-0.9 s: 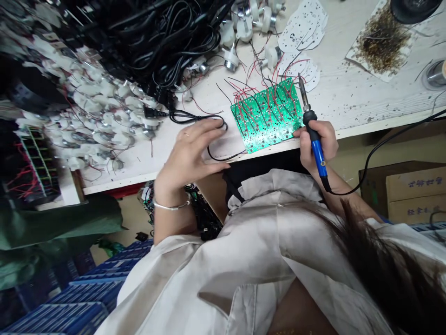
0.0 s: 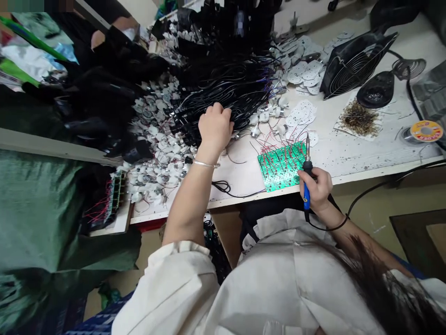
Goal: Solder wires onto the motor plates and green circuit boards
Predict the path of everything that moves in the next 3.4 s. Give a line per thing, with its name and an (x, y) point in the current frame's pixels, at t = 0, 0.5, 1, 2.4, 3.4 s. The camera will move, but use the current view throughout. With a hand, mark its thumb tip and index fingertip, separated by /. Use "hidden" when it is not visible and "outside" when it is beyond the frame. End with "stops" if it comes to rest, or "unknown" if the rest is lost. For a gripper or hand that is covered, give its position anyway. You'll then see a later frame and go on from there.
blue soldering iron: (307, 179) (314, 175) (317, 174) (295, 186) (298, 201)
bundled black power cable: (217, 121) (219, 167) (214, 181) (211, 185) (210, 186)
left hand: (234, 122)/(230, 119) (235, 178)/(234, 171) (272, 174)/(271, 171) (261, 175)/(261, 177) (260, 175)/(261, 177)
right hand: (304, 175)/(297, 172) (307, 173)/(303, 166) (309, 176)/(307, 170) (285, 186)/(280, 180) (282, 192)/(281, 191)

